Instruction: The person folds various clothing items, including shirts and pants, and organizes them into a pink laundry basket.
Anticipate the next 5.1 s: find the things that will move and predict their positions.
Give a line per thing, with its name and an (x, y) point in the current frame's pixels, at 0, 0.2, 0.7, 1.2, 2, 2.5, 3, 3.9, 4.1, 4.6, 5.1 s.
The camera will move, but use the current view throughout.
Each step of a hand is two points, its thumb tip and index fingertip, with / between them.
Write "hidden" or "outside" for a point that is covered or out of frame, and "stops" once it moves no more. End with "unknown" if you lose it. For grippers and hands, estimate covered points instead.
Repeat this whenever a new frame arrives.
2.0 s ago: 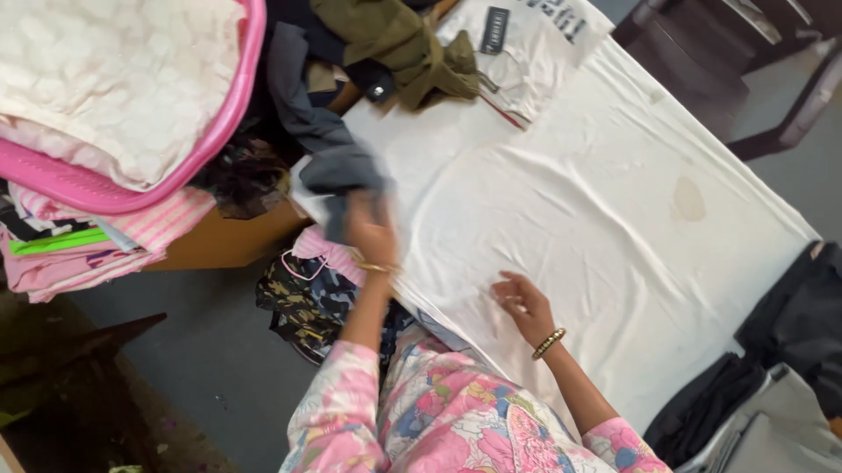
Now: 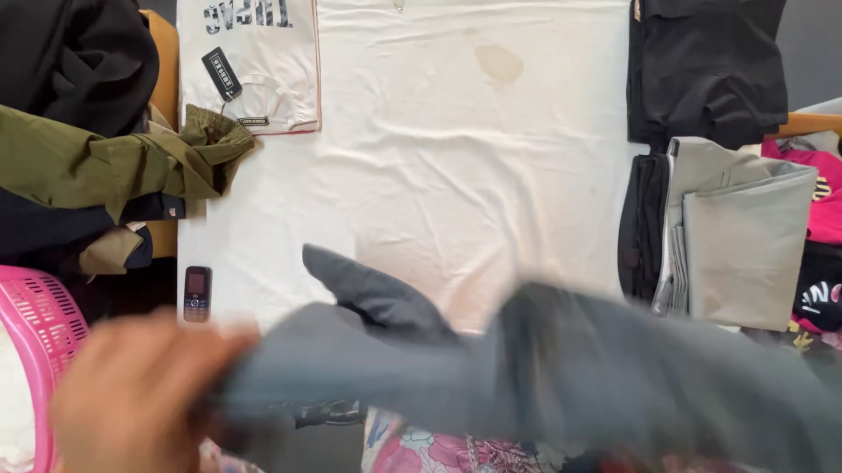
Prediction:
dark gray t-shirt: (513, 368) (475, 219) (478, 129) (459, 164) (453, 166) (451, 151) (463, 143) (465, 144) (465, 144) (459, 142) (453, 150)
left hand: (205, 375)/(239, 333) (203, 180)/(211, 181) (306, 232)/(311, 228) (329, 269)/(341, 263) (319, 260)/(324, 251) (344, 214)/(306, 188) (227, 304)/(196, 302) (233, 315)/(209, 309) (279, 292)/(250, 288) (356, 205)/(327, 201) (316, 206)/(309, 206)

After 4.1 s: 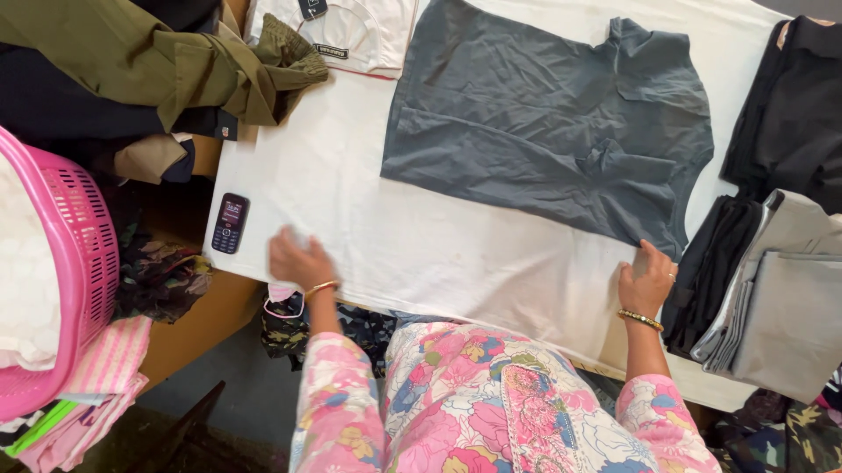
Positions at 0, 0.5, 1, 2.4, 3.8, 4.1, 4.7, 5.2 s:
dark gray t-shirt: (547, 129) (544, 125) (540, 139) (504, 216) (510, 210) (499, 206) (497, 209) (493, 213)
left hand: (310, 237)/(283, 227) (410, 165)/(380, 153) (371, 160)/(363, 157) (395, 233)/(387, 215) (354, 245)/(340, 222) (346, 253)/(340, 220) (342, 253)/(336, 222) (405, 246)/(399, 212)
right hand: (626, 263)/(643, 241) (635, 247)/(681, 230) (678, 257)/(689, 257) (588, 246)/(612, 227) (618, 305)/(629, 299) (617, 311)/(628, 305) (610, 322)/(622, 310) (569, 291)/(590, 264)

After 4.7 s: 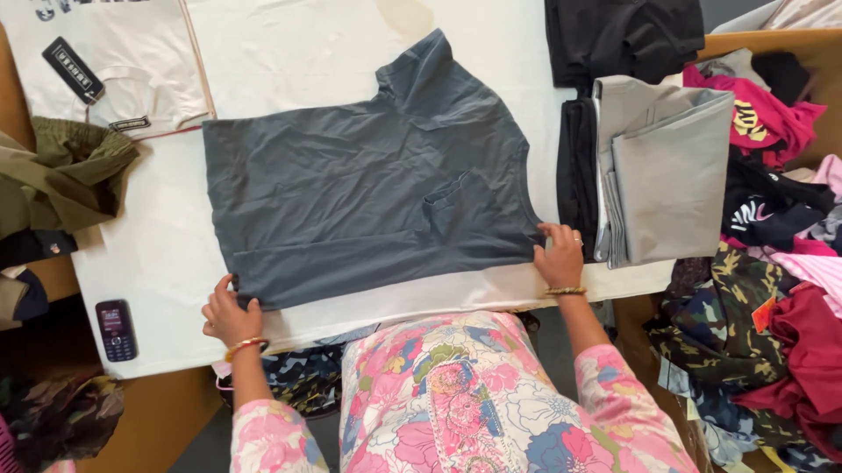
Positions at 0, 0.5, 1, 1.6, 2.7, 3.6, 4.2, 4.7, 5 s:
dark gray t-shirt: (375, 194) (373, 201) (389, 184) (376, 185) (387, 221) (387, 212) (376, 209) (374, 214) (378, 204)
left hand: (260, 300)/(238, 275) (315, 266)/(293, 238) (253, 143)/(243, 111) (217, 160)/(211, 157) (226, 216)/(229, 212) (218, 187)/(200, 179) (229, 197)/(193, 170) (225, 196)/(195, 173) (276, 173)/(260, 153)
right hand: (531, 247)/(536, 231) (480, 237)/(486, 204) (467, 87)/(474, 61) (484, 99)/(494, 88) (523, 188)/(516, 179) (519, 121)/(524, 110) (502, 121)/(521, 102) (505, 126)/(512, 110) (485, 133)/(497, 108)

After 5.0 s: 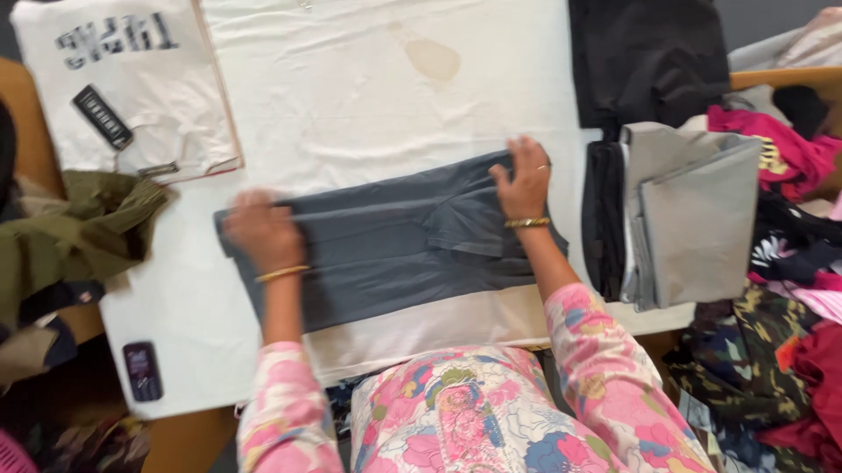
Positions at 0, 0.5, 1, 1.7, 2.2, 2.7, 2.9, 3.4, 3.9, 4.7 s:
dark gray t-shirt: (392, 243) (387, 249) (377, 230) (363, 234) (369, 228) (372, 230) (377, 229) (377, 236) (359, 241) (352, 242)
left hand: (288, 213)/(271, 192) (260, 247)/(228, 224) (253, 300)/(241, 303) (254, 307)/(225, 297) (262, 307)/(227, 293) (265, 307)/(229, 292) (268, 303)/(231, 290) (268, 309)/(236, 312) (258, 296)/(237, 289) (273, 308)/(258, 314)
right hand: (500, 171)/(513, 148) (465, 204)/(477, 166) (468, 193)/(481, 156) (513, 235)/(518, 222) (478, 223)/(490, 224) (498, 225)/(503, 223) (498, 225)/(502, 216) (386, 242)/(376, 234) (234, 266)/(226, 253) (233, 218)/(205, 222)

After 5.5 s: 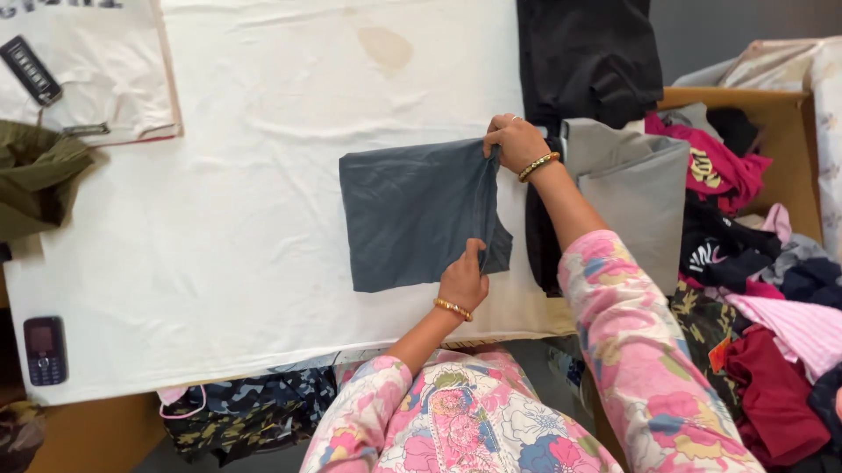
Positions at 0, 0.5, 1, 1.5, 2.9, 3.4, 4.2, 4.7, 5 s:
dark gray t-shirt: (421, 214) (465, 185) (481, 196) (475, 198) (441, 203) (438, 196) (440, 186) (433, 189) (433, 183)
left hand: (483, 273)/(478, 245) (498, 152)/(502, 147) (513, 139)/(513, 131) (501, 141)/(498, 120) (362, 152)/(367, 144) (375, 123)/(365, 119) (375, 114)/(364, 98) (361, 113)/(350, 90) (415, 147)/(416, 115)
right hand: (501, 148)/(487, 153) (517, 247)/(531, 228) (530, 251)/(544, 236) (521, 247)/(542, 229) (510, 163)/(512, 154) (504, 118)/(505, 114) (502, 115)/(505, 105) (498, 125)/(507, 108) (441, 159)/(446, 120)

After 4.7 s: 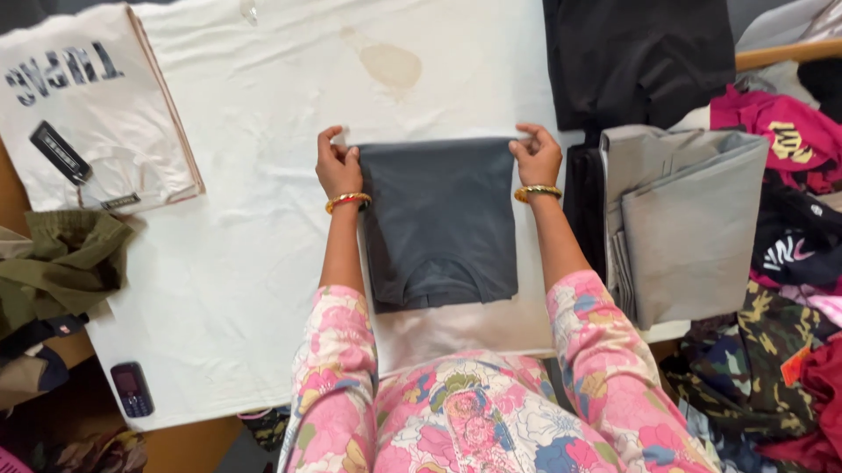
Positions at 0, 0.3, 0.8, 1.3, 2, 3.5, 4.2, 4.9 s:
dark gray t-shirt: (438, 223) (436, 221) (437, 222) (438, 224) (440, 217) outside outside outside
left hand: (355, 150)/(340, 129) (414, 184)/(412, 152) (412, 266)/(408, 232) (384, 289)/(371, 275) (379, 275)/(370, 291) outside outside outside
right hand: (509, 145)/(519, 123) (444, 192)/(447, 151) (463, 247)/(470, 207) (503, 285)/(518, 264) (512, 276)/(521, 280) (278, 362)/(256, 341) outside outside

